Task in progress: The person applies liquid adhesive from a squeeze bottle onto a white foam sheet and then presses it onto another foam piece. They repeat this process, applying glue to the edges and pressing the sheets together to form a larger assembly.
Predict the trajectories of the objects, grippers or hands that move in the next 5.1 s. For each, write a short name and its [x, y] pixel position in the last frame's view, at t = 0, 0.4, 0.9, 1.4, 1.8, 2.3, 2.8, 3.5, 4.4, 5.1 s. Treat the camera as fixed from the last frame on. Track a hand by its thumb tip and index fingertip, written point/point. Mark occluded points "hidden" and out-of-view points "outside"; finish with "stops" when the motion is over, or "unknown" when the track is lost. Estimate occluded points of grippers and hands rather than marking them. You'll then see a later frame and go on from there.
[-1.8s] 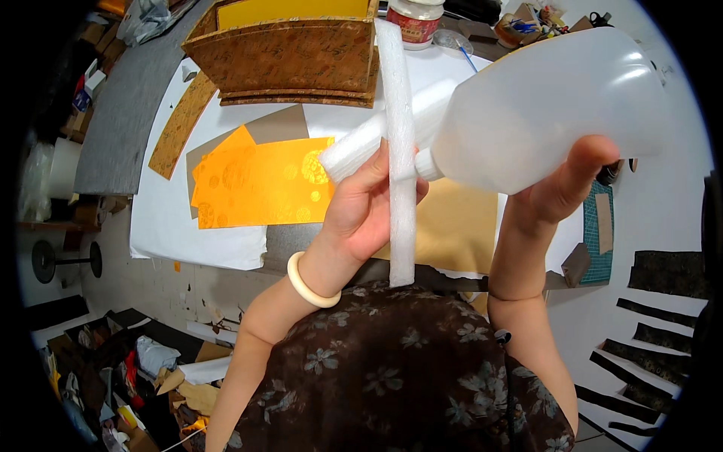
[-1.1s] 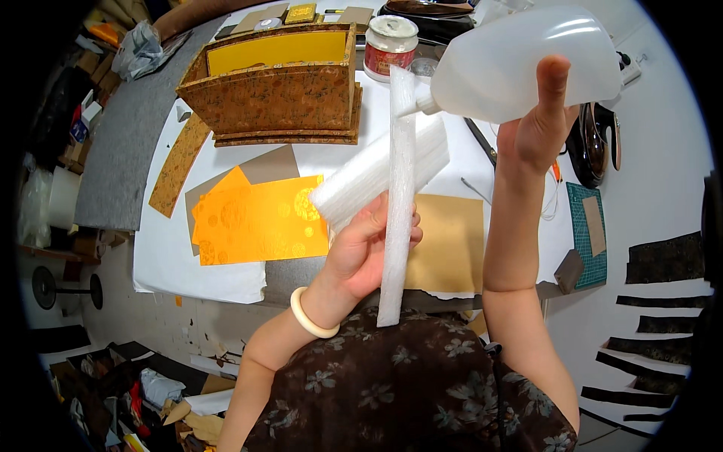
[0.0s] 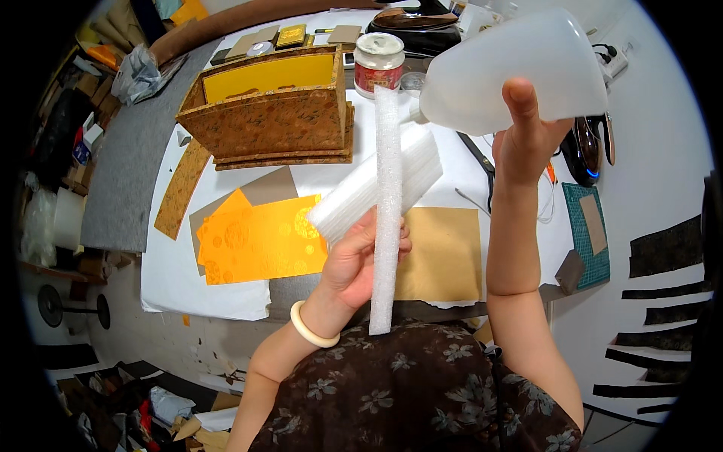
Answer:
translucent glue squeeze bottle: [511, 77] [455, 90] [442, 95] stops
narrow white foam strip: [389, 207] [340, 188] [346, 157] [362, 157] [363, 159] [364, 159] [352, 161] [353, 172] [360, 164] [363, 154]
layered white foam block: [372, 186] [372, 186] [372, 186] [372, 186] [372, 186] [372, 186] [372, 186] [363, 204] [374, 190] [369, 185]
left hand: [377, 219]/[391, 213] [325, 193]/[344, 190] [326, 175]/[322, 161] [354, 167]/[349, 155] [355, 167]/[350, 155] [356, 168]/[350, 158] [320, 163]/[313, 153] [314, 223]/[303, 209] [328, 228]/[302, 201] [315, 173]/[295, 145]
right hand: [521, 80]/[537, 49] [477, 83]/[447, 80] [449, 110]/[422, 107] [448, 116]/[430, 114] [436, 120]/[413, 115] [424, 124]/[407, 118] [415, 128]/[410, 115] [361, 179]/[356, 161] [427, 111]/[416, 104] [418, 155]/[420, 138]

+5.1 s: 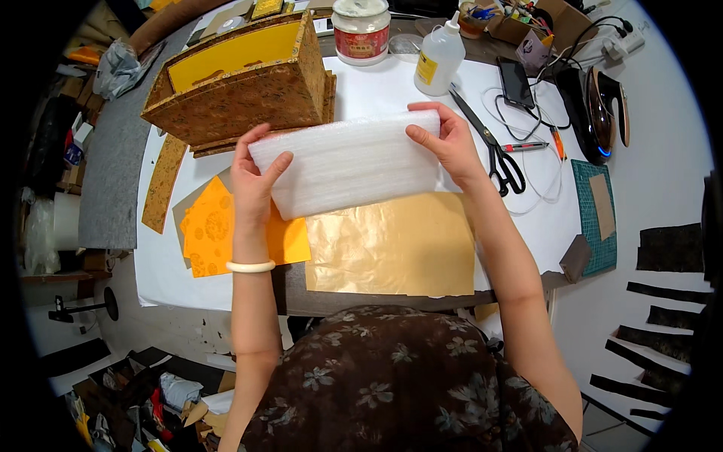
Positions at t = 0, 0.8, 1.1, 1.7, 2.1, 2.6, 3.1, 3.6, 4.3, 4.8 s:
left hand: [290, 156]/[267, 127] [286, 153]/[274, 142] [285, 144]/[274, 119] [342, 146]/[336, 120] [341, 147]/[336, 124] [338, 146]/[334, 116] [253, 181]/[257, 157] [295, 188]/[267, 148] [294, 185]/[278, 151] [294, 183]/[275, 149]
right hand: [407, 129]/[410, 109] [406, 128]/[407, 119] [406, 119]/[416, 98] [362, 137]/[364, 120] [388, 118]/[386, 101] [423, 116]/[412, 108] [445, 128]/[435, 114] [415, 156]/[426, 108] [410, 167]/[411, 130] [415, 180]/[420, 120]

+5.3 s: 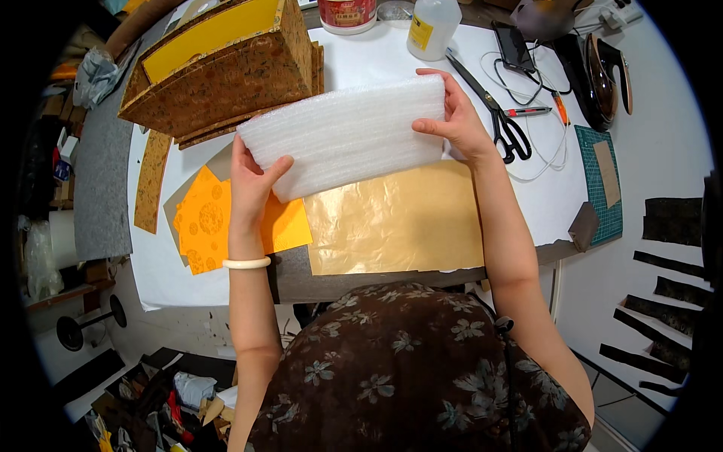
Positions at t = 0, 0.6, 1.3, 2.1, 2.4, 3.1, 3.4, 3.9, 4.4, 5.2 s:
layered white foam block: [348, 136] [349, 137] [354, 136] [367, 183] [372, 142] [379, 145] [379, 145] [374, 150] [374, 151] [386, 145]
left hand: [293, 153]/[267, 123] [296, 193]/[258, 132] [296, 192]/[270, 146] [295, 227]/[255, 177] [268, 188]/[229, 144] [334, 93]/[330, 78] [371, 82]/[361, 73] [368, 88]/[367, 73] [377, 89]/[369, 72] [357, 75]/[346, 62]
right hand: [410, 130]/[415, 78] [430, 154]/[434, 76] [431, 159]/[434, 87] [455, 152]/[465, 96] [453, 209]/[466, 143] [450, 187]/[441, 157] [436, 84]/[412, 78] [403, 93]/[401, 85] [405, 95]/[397, 87] [430, 76]/[407, 67]

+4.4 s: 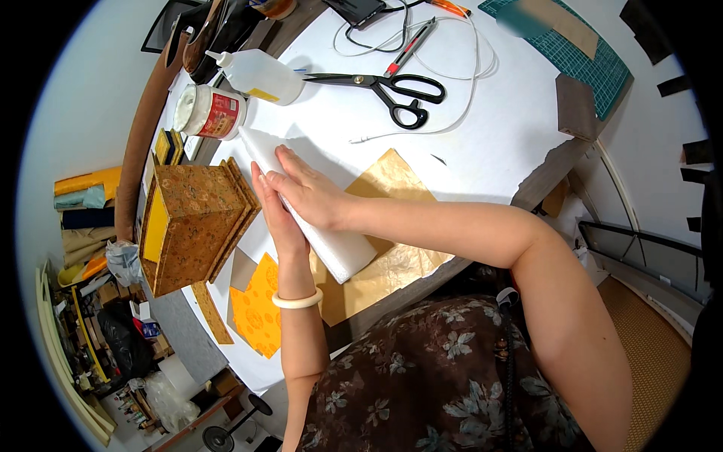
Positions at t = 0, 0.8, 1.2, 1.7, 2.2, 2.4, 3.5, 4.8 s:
layered white foam block: [310, 210] [309, 203] [311, 209] [312, 210] [312, 204] [313, 207] [318, 194] [310, 205]
left hand: [260, 179]/[259, 159] [240, 184]/[241, 166] [252, 180]/[261, 155] [256, 178]/[261, 156] [243, 198]/[250, 175] [268, 202]/[274, 176] [308, 218]/[287, 198] [345, 283]/[312, 232]
right hand: [271, 172]/[286, 149] [277, 136]/[278, 128] [267, 151]/[276, 135] [266, 156]/[276, 136] [302, 132]/[298, 136] [295, 180]/[304, 159] [330, 183]/[318, 170] [367, 288]/[352, 222]

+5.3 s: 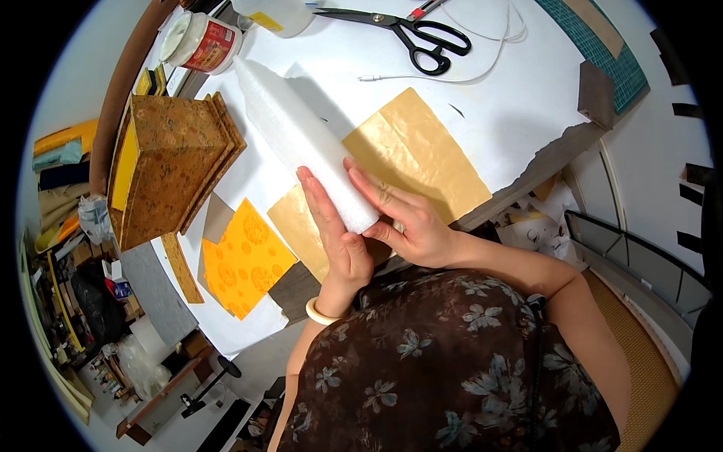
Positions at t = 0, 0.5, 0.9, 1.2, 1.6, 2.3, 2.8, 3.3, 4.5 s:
left hand: [349, 236]/[308, 172] [365, 232]/[312, 174] [325, 232]/[269, 175] [236, 98]/[232, 75] [245, 56]/[269, 38] [256, 56]/[277, 45] [263, 58]/[278, 48] [291, 103]/[279, 46] [280, 78]/[279, 45]
right hand: [364, 231]/[353, 167] [364, 228]/[353, 167] [379, 203]/[375, 117] [290, 137]/[278, 63] [299, 121]/[287, 68] [300, 121]/[283, 68] unknown

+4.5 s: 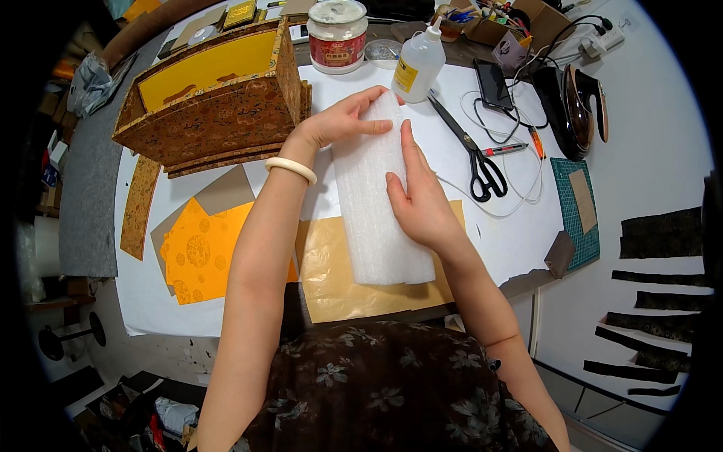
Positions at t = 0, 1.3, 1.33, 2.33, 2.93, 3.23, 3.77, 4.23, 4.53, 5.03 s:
left hand: [390, 129]/[400, 103] [378, 92]/[393, 86] [374, 90]/[388, 81] [399, 127]/[405, 130] [400, 129]/[403, 132] [400, 128]/[402, 132] [400, 128]/[401, 133] [371, 112]/[382, 87] [337, 104]/[347, 104] [271, 199]/[276, 177]
right hand: [394, 177]/[411, 124] [391, 178]/[409, 124] [391, 178]/[409, 124] [398, 207]/[417, 153] [397, 214]/[415, 180] [398, 212]/[412, 184] [399, 231]/[413, 198] [403, 249]/[439, 195] [394, 288]/[425, 232] [470, 215]/[468, 190]

